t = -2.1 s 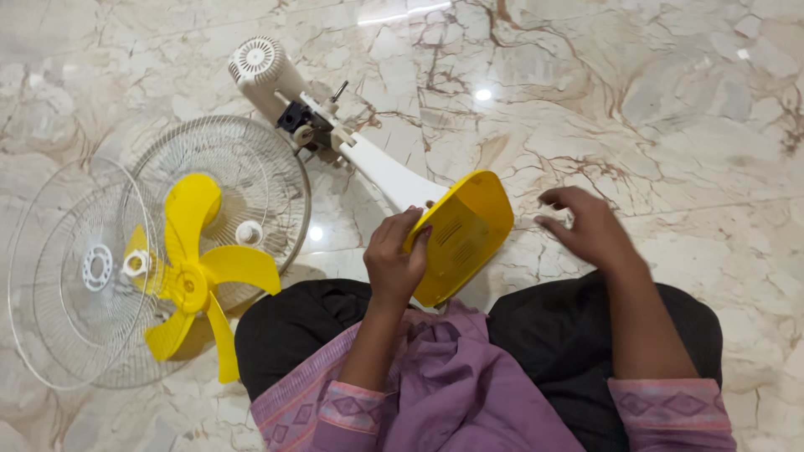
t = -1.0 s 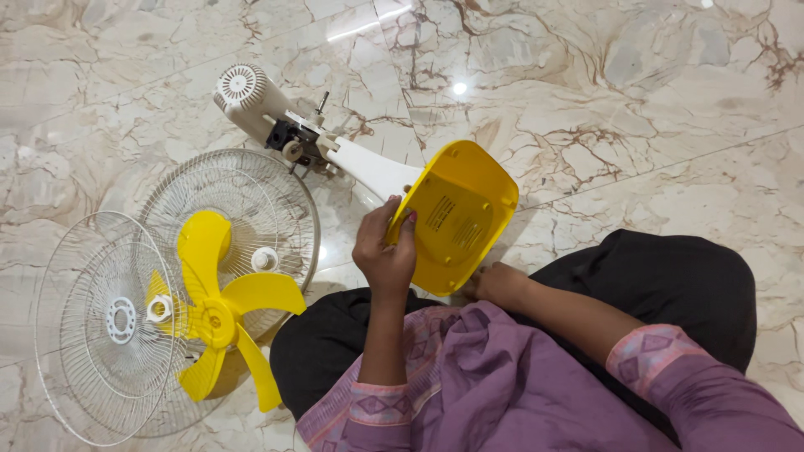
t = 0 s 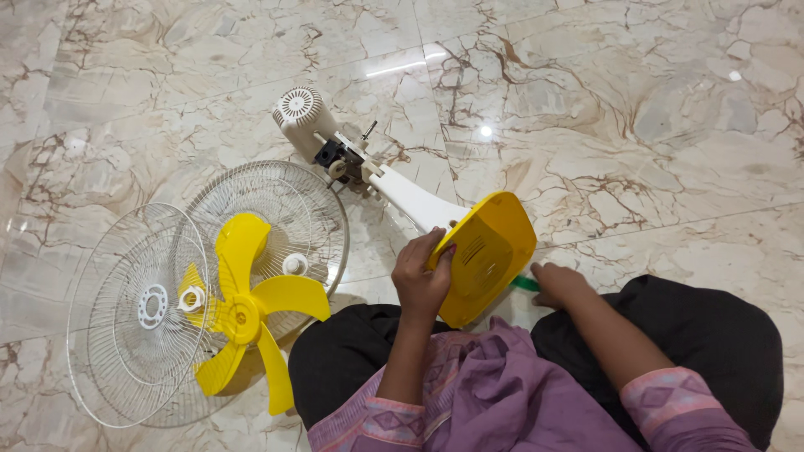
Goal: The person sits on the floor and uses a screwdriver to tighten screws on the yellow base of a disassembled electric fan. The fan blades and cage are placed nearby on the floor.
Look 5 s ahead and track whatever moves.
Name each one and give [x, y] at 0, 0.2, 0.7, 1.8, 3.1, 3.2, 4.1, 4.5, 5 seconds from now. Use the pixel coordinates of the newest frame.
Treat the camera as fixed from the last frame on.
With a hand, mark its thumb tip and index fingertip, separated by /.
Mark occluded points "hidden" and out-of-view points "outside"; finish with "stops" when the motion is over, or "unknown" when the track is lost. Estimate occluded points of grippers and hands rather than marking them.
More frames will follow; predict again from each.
green-handled screwdriver: [521, 282] [520, 282] [595, 236] [527, 286] [580, 254] [557, 263] [546, 265] stops
right hand: [542, 303]/[540, 278] [546, 293]/[540, 281] [590, 242]/[599, 229] [519, 289]/[531, 282] [581, 255]/[596, 246] [557, 265]/[570, 256] [544, 268]/[559, 260] stops

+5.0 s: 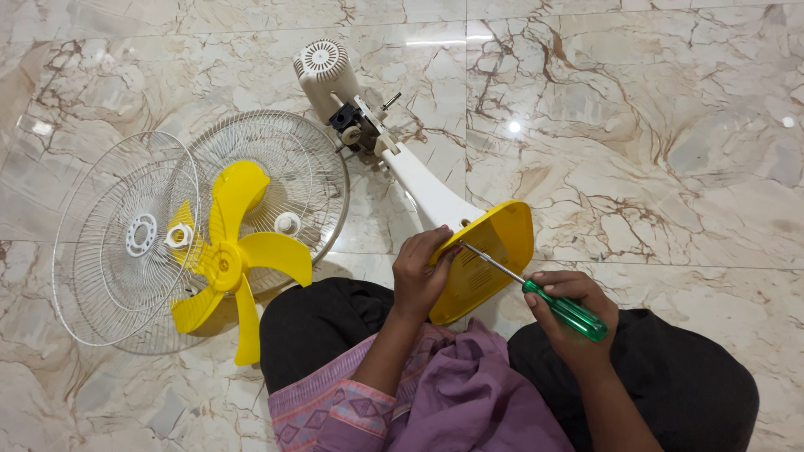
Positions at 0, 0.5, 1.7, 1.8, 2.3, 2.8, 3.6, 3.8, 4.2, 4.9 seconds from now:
green-handled screwdriver: [534, 290] [522, 300] [529, 297] [528, 299] [523, 300] [518, 303] [520, 303] [528, 298] [524, 303] [562, 279]
right hand: [532, 293]/[552, 291] [519, 296]/[542, 302] [527, 299]/[552, 301] [526, 301]/[552, 304] [518, 303]/[545, 304] [512, 306]/[540, 314] [516, 304]/[544, 312] [522, 301]/[550, 308] [520, 302]/[547, 309] [554, 278]/[577, 282]

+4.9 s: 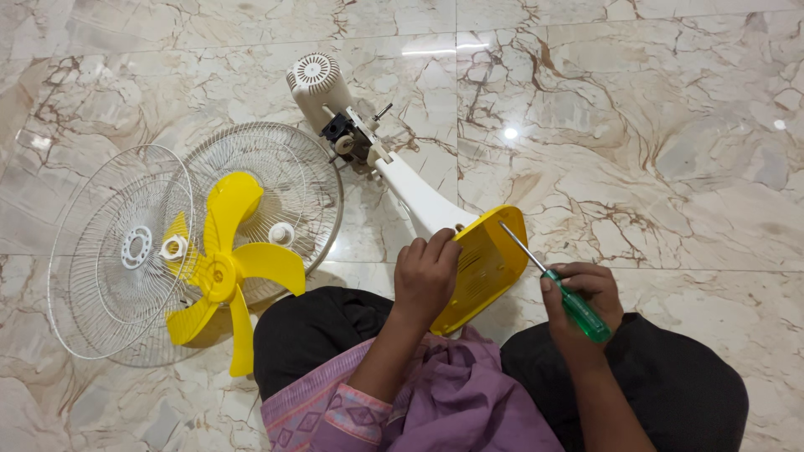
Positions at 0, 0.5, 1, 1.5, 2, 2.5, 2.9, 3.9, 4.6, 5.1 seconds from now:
green-handled screwdriver: [553, 279] [518, 296] [517, 301] [516, 304] [518, 299] [518, 295] [530, 279] [518, 302] [499, 312] [509, 309]
right hand: [545, 278]/[568, 281] [511, 299]/[532, 297] [514, 301]/[531, 302] [511, 304]/[528, 306] [513, 301]/[533, 301] [534, 294]/[536, 299] [549, 293]/[557, 284] [532, 312]/[526, 292] [498, 319]/[502, 314] [508, 316]/[512, 305]

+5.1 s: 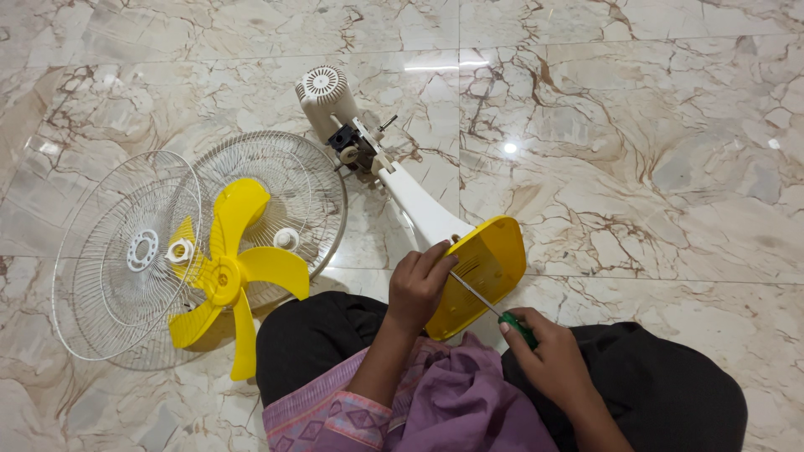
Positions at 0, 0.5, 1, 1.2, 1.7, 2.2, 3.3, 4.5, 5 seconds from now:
left hand: [445, 267]/[451, 255] [446, 268]/[453, 256] [447, 267]/[452, 257] [448, 266]/[452, 256] [447, 269]/[445, 243] stops
right hand: [505, 327]/[509, 316] [519, 324]/[525, 314] [519, 323]/[526, 315] [510, 322]/[517, 310] [504, 329]/[513, 309] [511, 327]/[517, 309] stops

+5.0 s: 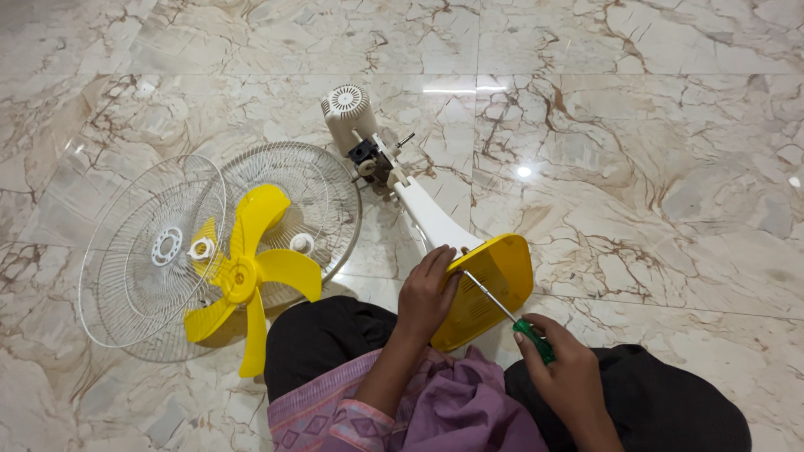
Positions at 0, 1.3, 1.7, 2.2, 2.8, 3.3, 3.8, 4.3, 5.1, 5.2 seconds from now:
green-handled screwdriver: [519, 324] [500, 337] [497, 334] [481, 341] [492, 331] [495, 330] [490, 334] stops
right hand: [519, 337]/[527, 319] [517, 337]/[506, 335] [497, 350]/[504, 340] [494, 343]/[470, 348] [491, 340]/[493, 329] [490, 338]/[498, 325] [503, 328]/[486, 331] [494, 329]/[480, 334] [484, 329]/[472, 336] [489, 322]/[477, 331]

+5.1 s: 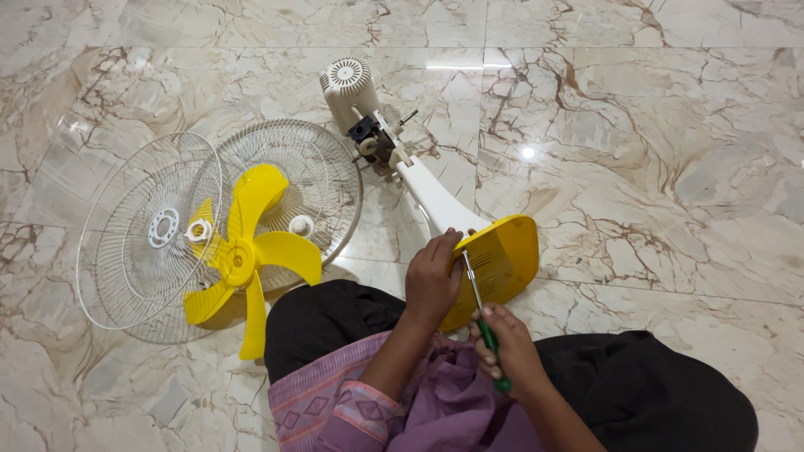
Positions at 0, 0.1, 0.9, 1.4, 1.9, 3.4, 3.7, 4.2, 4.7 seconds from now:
green-handled screwdriver: [484, 323] [490, 320] [498, 299] [485, 321] [491, 321] stops
left hand: [460, 259]/[459, 235] [460, 259]/[459, 235] [459, 259]/[457, 234] [462, 259]/[459, 233] [458, 260]/[464, 250] [457, 260]/[463, 252] [456, 260]/[450, 243] [457, 259]/[451, 239] [458, 259]/[455, 236]
right hand: [488, 312]/[477, 319] [494, 306]/[481, 314] [492, 307]/[494, 300] [490, 303]/[477, 308] [489, 330]/[493, 314] [496, 329]/[506, 318] [504, 323]/[483, 328] [488, 331]/[501, 310] [494, 328]/[489, 318]

